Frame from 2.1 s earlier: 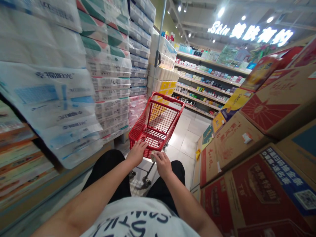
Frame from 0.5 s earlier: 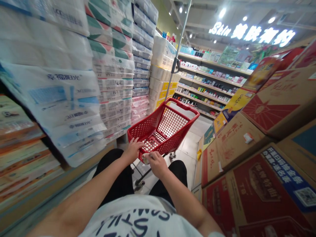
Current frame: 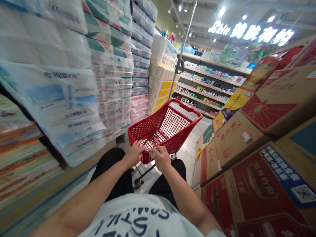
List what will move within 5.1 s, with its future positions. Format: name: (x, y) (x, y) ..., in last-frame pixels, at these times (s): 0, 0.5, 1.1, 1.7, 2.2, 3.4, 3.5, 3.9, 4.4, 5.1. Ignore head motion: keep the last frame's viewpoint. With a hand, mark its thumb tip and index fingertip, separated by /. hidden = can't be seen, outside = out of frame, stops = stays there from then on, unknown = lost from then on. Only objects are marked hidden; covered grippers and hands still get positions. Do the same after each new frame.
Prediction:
red shopping cart: (162, 133) (163, 133) (162, 133) (163, 131) (165, 128) (168, 132) (169, 131) (169, 133) (165, 136) (164, 141)
small stained cleaning cloth: (153, 153) (147, 157) (146, 158) (144, 154) (152, 146) (153, 149) (155, 147) (159, 150) (171, 150) (176, 149)
left hand: (140, 153)/(148, 153) (139, 152)/(146, 152) (143, 153)/(148, 150) (144, 146)/(147, 146) (147, 143)/(151, 142) (149, 149)/(151, 151) (149, 149)/(150, 151) (155, 155)/(152, 155) (159, 156)/(154, 158) (160, 159)/(153, 163)
right hand: (156, 155)/(151, 150) (151, 159)/(145, 155) (148, 160)/(144, 154) (148, 155)/(144, 150) (155, 148)/(151, 141) (158, 151)/(153, 144) (158, 149)/(153, 143) (161, 150)/(157, 148) (173, 149)/(170, 149) (178, 150)/(174, 145)

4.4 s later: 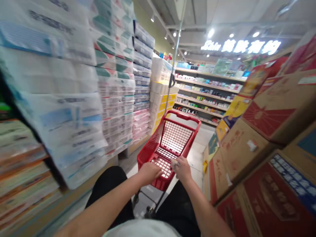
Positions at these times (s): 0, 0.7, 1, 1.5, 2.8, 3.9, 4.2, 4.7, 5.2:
red shopping cart: (168, 150) (167, 155) (161, 154) (150, 153) (150, 152) (152, 149) stops
small stained cleaning cloth: (174, 165) (180, 163) (178, 160) (168, 155) hidden (162, 122) (155, 124) (162, 122) (156, 124)
left hand: (163, 173)/(157, 174) (163, 175)/(156, 180) (164, 178)/(158, 182) (154, 177)/(151, 183) (164, 185)/(167, 187) (145, 129)/(145, 122) (146, 129)/(145, 122) (148, 128)/(148, 122) (148, 128)/(149, 122)
right hand: (176, 163)/(174, 163) (182, 164)/(178, 158) (181, 161)/(175, 154) (172, 158)/(166, 151) unknown

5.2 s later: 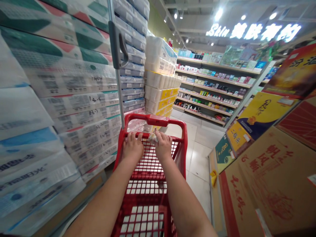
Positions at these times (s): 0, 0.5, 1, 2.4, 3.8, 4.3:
small stained cleaning cloth: (153, 138) (159, 136) (154, 135) (158, 134) (155, 135) (161, 133)

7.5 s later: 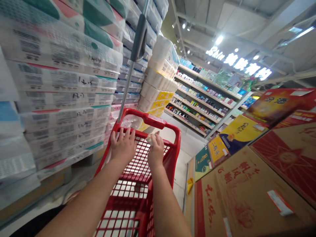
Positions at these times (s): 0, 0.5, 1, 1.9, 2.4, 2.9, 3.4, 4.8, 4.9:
red shopping cart: (136, 179) (137, 178) (136, 179) (135, 176) (134, 176) (141, 176) (155, 175) stops
small stained cleaning cloth: (150, 138) (163, 139) (163, 140) (155, 135) (148, 137) (159, 137) (169, 141) stops
left hand: (135, 142)/(135, 130) (136, 142)/(135, 130) (136, 142)/(135, 130) (140, 140)/(138, 126) (139, 140)/(136, 129) (144, 139)/(141, 131) (158, 142)/(157, 133) stops
right hand: (155, 144)/(152, 134) (164, 145)/(163, 136) (163, 145)/(162, 137) (154, 143)/(153, 133) (150, 144)/(148, 135) (160, 145)/(158, 137) (171, 147)/(170, 138) (172, 149)/(170, 144) (171, 149)/(168, 143)

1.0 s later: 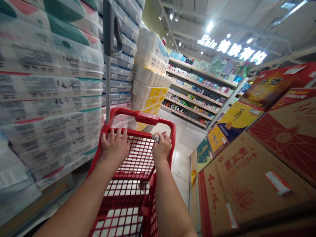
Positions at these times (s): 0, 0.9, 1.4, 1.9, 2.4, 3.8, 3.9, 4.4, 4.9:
red shopping cart: (131, 179) (129, 176) (129, 176) (136, 175) (151, 172) (155, 173) (153, 173) (149, 173) (149, 175)
small stained cleaning cloth: (156, 137) (148, 133) (140, 136) (152, 135) (163, 137) (165, 139) (164, 139) (159, 145) (160, 144)
left hand: (128, 142)/(126, 130) (131, 140)/(128, 126) (131, 139)/(127, 129) (136, 139)/(133, 130) (151, 140)/(150, 130) (155, 142)/(154, 131) (153, 142)/(152, 131) (148, 143)/(144, 140) (147, 147)/(145, 142)
right hand: (157, 142)/(156, 134) (147, 141)/(146, 131) (143, 142)/(140, 134) (154, 142)/(151, 134) (166, 143)/(164, 135) (166, 145)/(164, 140) (165, 145)/(163, 140) (162, 147)/(159, 144) (163, 146)/(160, 143)

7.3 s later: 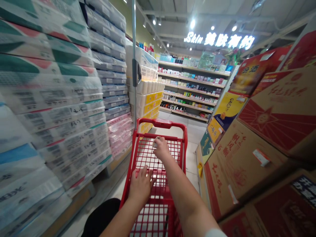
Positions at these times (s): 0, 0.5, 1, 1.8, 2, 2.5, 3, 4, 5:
red shopping cart: (156, 181) (156, 179) (156, 179) (154, 182) (153, 180) (154, 173) (155, 170) stops
small stained cleaning cloth: (156, 144) (150, 153) (149, 156) (162, 142) (157, 140) (154, 139) (157, 140) (158, 137) (160, 140)
left hand: (154, 176)/(152, 170) (151, 174)/(151, 171) (149, 173)/(150, 174) (150, 174)/(151, 174) (150, 171)/(150, 175) (152, 164)/(147, 171) (149, 148)/(147, 144) (150, 148)/(150, 148) (150, 149)/(150, 148)
right hand: (156, 151)/(154, 143) (154, 158)/(148, 154) (153, 161)/(146, 156) (161, 146)/(162, 139) (154, 148)/(155, 141) (157, 144)/(154, 140) (159, 145)/(156, 140) (157, 143)/(155, 138) (162, 145)/(158, 141)

